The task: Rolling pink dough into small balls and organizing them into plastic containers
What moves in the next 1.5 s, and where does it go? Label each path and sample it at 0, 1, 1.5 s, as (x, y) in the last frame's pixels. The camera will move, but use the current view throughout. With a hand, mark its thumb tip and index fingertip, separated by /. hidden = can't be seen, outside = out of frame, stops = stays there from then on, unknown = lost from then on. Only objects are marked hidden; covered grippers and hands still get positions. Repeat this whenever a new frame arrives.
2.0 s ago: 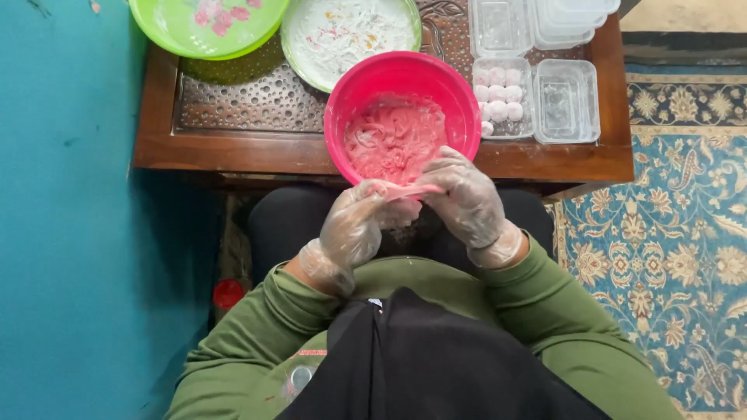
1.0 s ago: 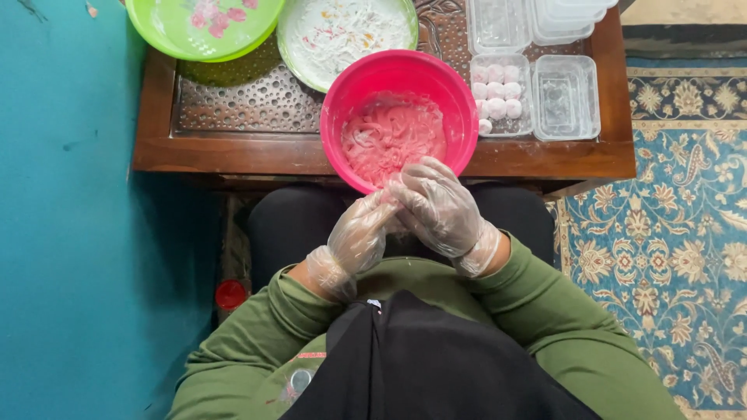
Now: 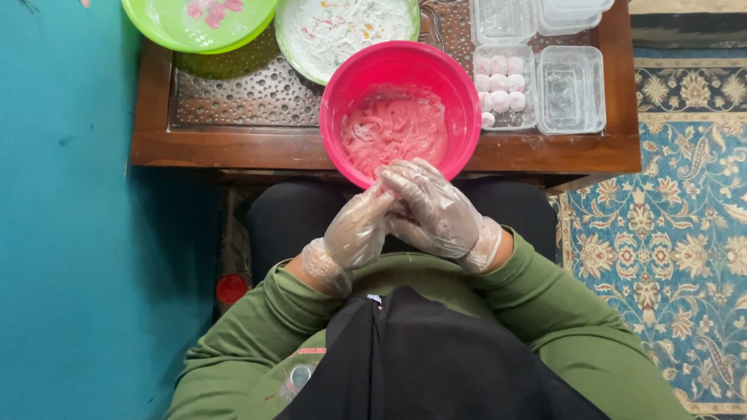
small pink dough ball: (388, 192) (401, 176) (405, 189)
left hand: (390, 197)/(396, 179) (345, 172)/(386, 156) (392, 173)/(406, 155)
right hand: (381, 218)/(377, 170) (422, 173)/(417, 168) (402, 198)/(398, 185)

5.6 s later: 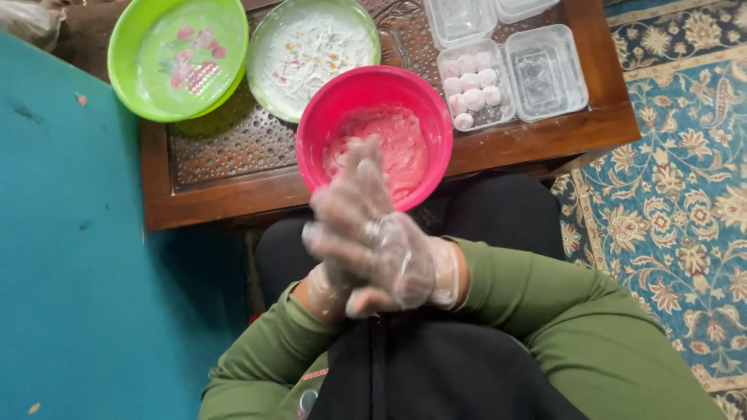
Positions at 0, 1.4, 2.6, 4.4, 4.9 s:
left hand: (365, 253)/(357, 203) (376, 161)/(333, 159) (361, 204)/(377, 174) (358, 197)/(371, 158) (363, 191)/(374, 172)
right hand: (354, 301)/(311, 231) (346, 285)/(305, 231) (341, 247)/(316, 191) (348, 212)/(330, 146) (362, 162)/(344, 112)

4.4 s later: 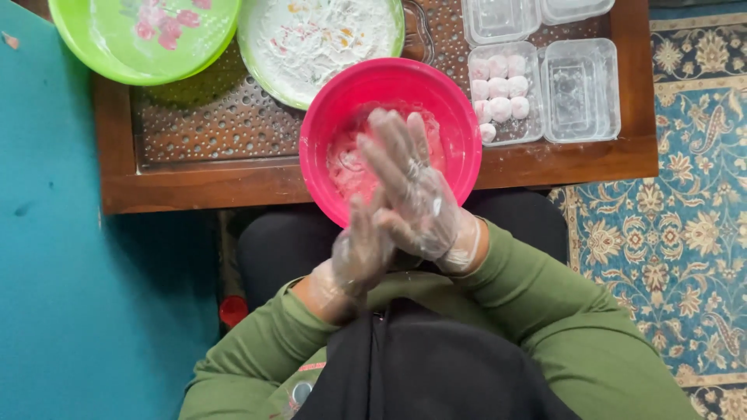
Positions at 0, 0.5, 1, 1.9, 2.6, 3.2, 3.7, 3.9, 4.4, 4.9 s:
small pink dough ball: hidden hidden hidden (300, 47) (301, 75) (301, 92) (282, 45) (282, 53) hidden hidden
left hand: (377, 207)/(399, 163) (375, 190)/(390, 170) (381, 169)/(385, 144) (231, 118)/(229, 95) (254, 92)/(261, 75) (259, 88)/(266, 71) (265, 89)/(272, 74) (266, 89)/(274, 75) (267, 85)/(274, 73) (266, 82)/(275, 72)
right hand: (371, 231)/(356, 148) (391, 169)/(378, 105) (362, 195)/(352, 116) (317, 35)/(306, 10) (323, 58)/(276, 29) (335, 98)/(332, 100) (338, 31)/(340, 21) (335, 71)/(302, 49) (374, 53)/(343, 18) (367, 51)/(343, 10)

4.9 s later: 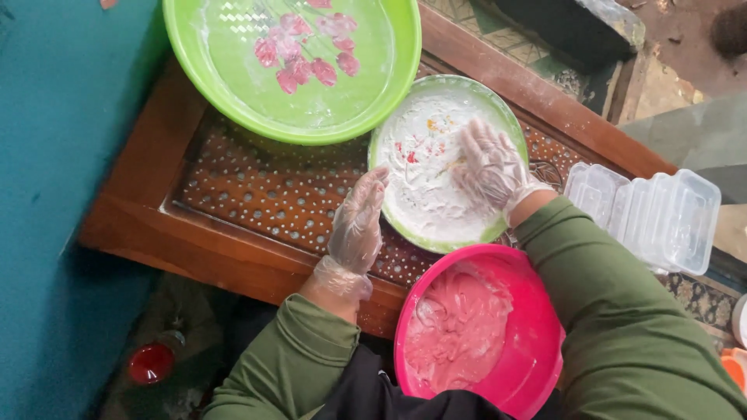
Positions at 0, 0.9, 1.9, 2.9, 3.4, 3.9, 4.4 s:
small pink dough ball: hidden hidden hidden hidden hidden (473, 172) (535, 168)
right hand: (455, 178)/(457, 132) (458, 196)/(440, 166) (447, 199)/(437, 156) (450, 183)/(443, 141) (463, 183)/(451, 159) (461, 176)/(475, 152) (525, 166)/(524, 159)

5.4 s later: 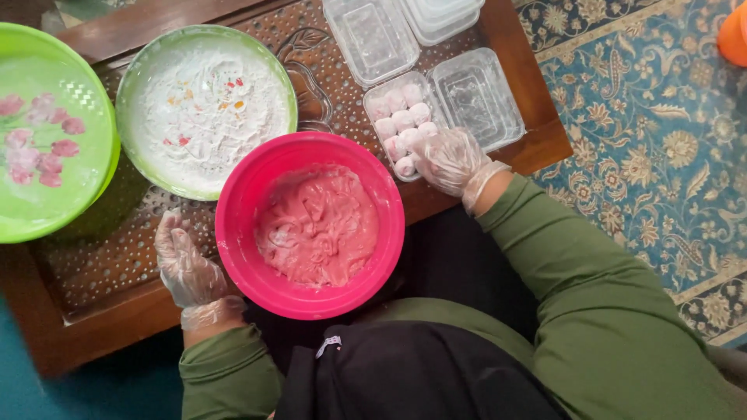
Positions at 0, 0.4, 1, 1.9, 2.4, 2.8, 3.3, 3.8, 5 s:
small pink dough ball: (420, 159) (426, 172) (426, 176) (427, 182) (429, 191) stops
left hand: (175, 226)/(173, 213) (187, 228)/(187, 215) (192, 234)/(192, 220) (195, 235)/(195, 222) (185, 245)/(181, 228) (263, 268)/(254, 235) (351, 269)/(339, 240) (335, 227)/(321, 178) (330, 215)/(324, 200)
right hand: (420, 157)/(418, 151) (431, 159)/(432, 153) (415, 177)/(425, 168) (424, 181)/(414, 161) (437, 173)/(441, 178) (399, 188)/(386, 178) (331, 229)/(339, 232) (346, 200)/(342, 179) (335, 154)/(329, 160)

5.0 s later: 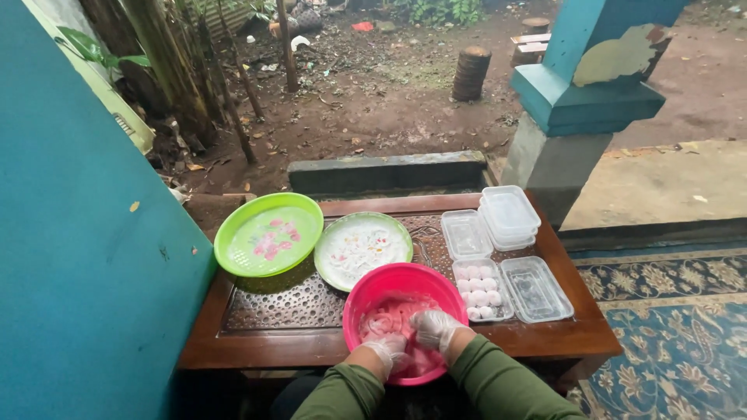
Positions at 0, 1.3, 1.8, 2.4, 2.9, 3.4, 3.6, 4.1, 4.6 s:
piece of pink dough: hidden (413, 324) (407, 325) (415, 331) (454, 308) (435, 316) (438, 319) (414, 330) (412, 336)
left hand: (408, 360)/(404, 351) (397, 338)/(387, 351) (412, 330)/(414, 314) (414, 336)/(417, 344) (393, 348)/(391, 340) (400, 368)/(396, 341) (409, 336)/(395, 322) (417, 340)/(421, 324) (408, 347)/(414, 329)
right hand: (417, 325)/(413, 327) (416, 317)/(411, 308) (409, 326)/(399, 309) (417, 333)/(409, 326) (462, 306)/(461, 288) (448, 318)/(437, 302) (448, 318)/(445, 293) (420, 336)/(416, 315) (419, 338)/(412, 331)

